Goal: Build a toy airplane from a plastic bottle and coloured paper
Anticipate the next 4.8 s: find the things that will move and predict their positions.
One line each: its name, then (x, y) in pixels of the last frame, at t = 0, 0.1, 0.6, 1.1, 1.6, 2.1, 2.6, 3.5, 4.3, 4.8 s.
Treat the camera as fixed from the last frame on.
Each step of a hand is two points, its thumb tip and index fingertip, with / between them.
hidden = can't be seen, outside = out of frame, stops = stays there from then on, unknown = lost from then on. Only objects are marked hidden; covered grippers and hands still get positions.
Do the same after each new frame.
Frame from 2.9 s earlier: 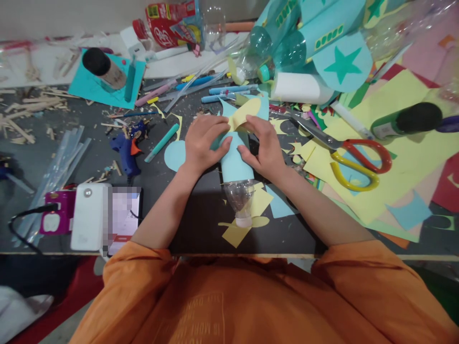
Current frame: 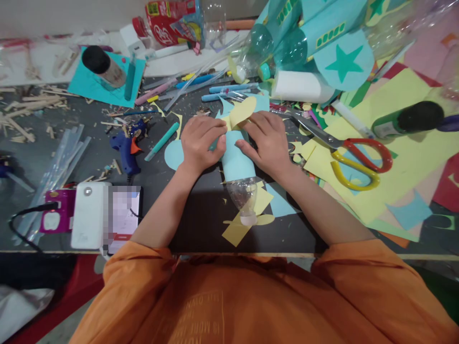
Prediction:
left hand: (224, 137)/(228, 136) (223, 137)/(226, 136) (229, 124)/(221, 114) (229, 114)/(222, 113) (227, 122)/(227, 114) (225, 123)/(226, 116) (234, 122)/(226, 118) (226, 121)/(227, 118) (227, 115)/(226, 118) (230, 110)/(226, 120)
right hand: (235, 146)/(233, 127) (235, 147)/(234, 127) (238, 148)/(233, 118) (237, 145)/(231, 119) (238, 145)/(234, 117) (238, 144)/(233, 115) (238, 143)/(230, 117) (236, 143)/(230, 133) stops

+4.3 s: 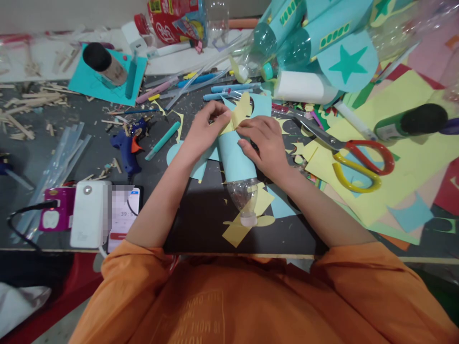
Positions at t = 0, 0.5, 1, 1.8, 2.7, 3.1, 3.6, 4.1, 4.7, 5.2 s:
left hand: (229, 115)/(228, 118) (232, 109)/(228, 119) (226, 109)/(234, 102) (220, 117)/(210, 132) (228, 121)/(224, 128) (227, 121)/(223, 128) (226, 123)/(224, 128) (223, 125)/(227, 128) (233, 124)/(219, 129) (228, 113)/(220, 127)
right hand: (239, 142)/(230, 135) (238, 144)/(232, 135) (239, 143)/(232, 136) (238, 139)/(250, 111) (254, 121)/(255, 117) (255, 120)/(254, 113) (250, 133)/(233, 125) (244, 135)/(232, 125) (244, 135)/(233, 129) (243, 137)/(236, 125)

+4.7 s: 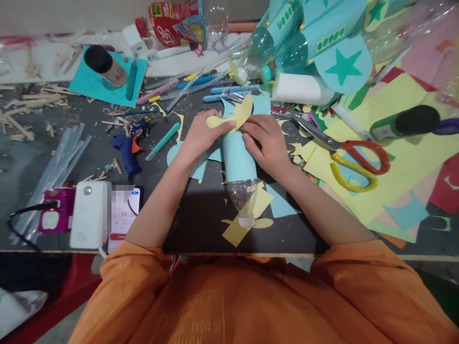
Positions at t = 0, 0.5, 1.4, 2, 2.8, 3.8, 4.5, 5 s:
plastic bottle airplane body with blue wrap and yellow tail: (240, 163) (239, 163) (240, 163) (241, 163) (243, 162) (235, 133) (230, 130) (230, 130)
light blue paper wing with yellow edge: (188, 160) (188, 160) (188, 160) (188, 160) (188, 160) hidden (239, 136) (274, 146)
left hand: (232, 125)/(219, 129) (227, 114)/(220, 128) (224, 121)/(218, 127) (224, 122)/(218, 126) (222, 125)/(217, 131) unknown
right hand: (243, 136)/(233, 129) (243, 137)/(235, 126) (251, 123)/(251, 113) (254, 117)/(254, 107) (255, 117)/(252, 119) (233, 142)/(241, 126) (263, 157)/(259, 166) (255, 157)/(260, 173)

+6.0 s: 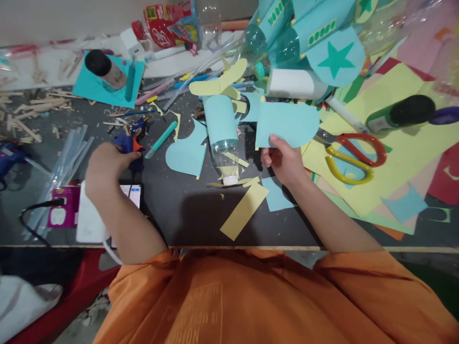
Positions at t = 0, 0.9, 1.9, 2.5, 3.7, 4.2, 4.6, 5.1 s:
light blue paper wing with yellow edge: (286, 124) (275, 127) (274, 125) (273, 126) (271, 127) (271, 128) stops
dark blue hot glue gun with orange trigger: (128, 141) (187, 131) (200, 148) (201, 148) (199, 147) (198, 147) stops
left hand: (145, 154)/(125, 161) (198, 149)/(195, 145) (204, 161)/(202, 169) (205, 162)/(200, 169) (205, 161)/(199, 167) (205, 160)/(198, 168) (204, 159)/(197, 164) (204, 157)/(196, 163)
right hand: (268, 133)/(270, 145) (257, 142)/(256, 153) (256, 143)/(256, 150) (256, 144)/(256, 150) (254, 145)/(255, 153) (253, 146)/(254, 152) (252, 148)/(253, 154) (250, 149)/(251, 155)

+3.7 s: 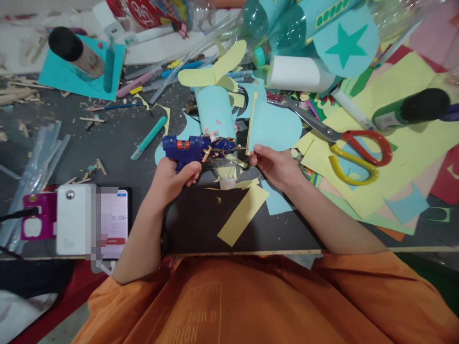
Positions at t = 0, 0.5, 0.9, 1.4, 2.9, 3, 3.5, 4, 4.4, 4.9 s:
light blue paper wing with yellow edge: (275, 125) (274, 127) (273, 128) (272, 129) (268, 133) (268, 133) (266, 133) stops
light blue paper wing with yellow edge: (164, 153) hidden hidden hidden hidden hidden (192, 162) stops
dark blue hot glue gun with orange trigger: (191, 149) (190, 148) (189, 147) (187, 146) (179, 141) (178, 141) (172, 139) (169, 138) (165, 137) (163, 137)
left hand: (199, 163)/(192, 170) (198, 163)/(191, 171) (197, 162)/(190, 167) (197, 160)/(189, 165) (191, 154)/(184, 164) (190, 154)/(183, 165) (190, 152)/(182, 166) (187, 150)/(179, 168) (184, 149)/(176, 171) (185, 148)/(174, 167)
right hand: (254, 146)/(255, 154) (252, 147)/(253, 153) (252, 149)/(253, 154) (249, 150)/(250, 156) (246, 155)/(250, 160) (245, 155)/(250, 161) (244, 157)/(250, 164) (244, 157)/(248, 163) stops

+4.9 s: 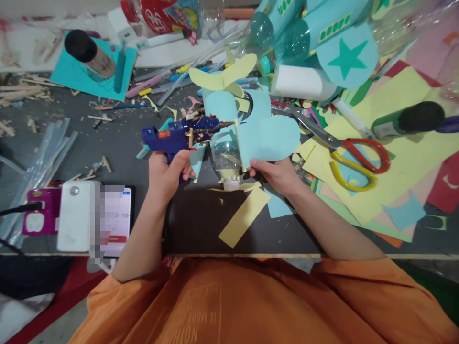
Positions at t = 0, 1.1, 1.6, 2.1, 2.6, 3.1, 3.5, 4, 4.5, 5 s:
plastic bottle airplane body with blue wrap and yellow tail: (223, 128) (223, 128) (232, 125) (227, 144) stops
light blue paper wing with yellow edge: (268, 140) (279, 131) (281, 132) (278, 133) (281, 129) (278, 133) (273, 133) stops
light blue paper wing with yellow edge: (197, 161) (215, 181) stops
dark blue hot glue gun with orange trigger: (173, 137) (117, 143) (119, 148) stops
left hand: (193, 148)/(179, 167) (126, 146)/(96, 130) (232, 119)/(220, 100) (219, 134)/(210, 121) (219, 137)/(207, 123) (223, 140)/(226, 128) stops
right hand: (247, 161)/(247, 166) (259, 154)/(267, 160) (261, 153)/(265, 159) (258, 156)/(260, 160) (260, 148)/(263, 157) (259, 148)/(266, 157) (256, 149)/(260, 157) (253, 149)/(256, 157) stops

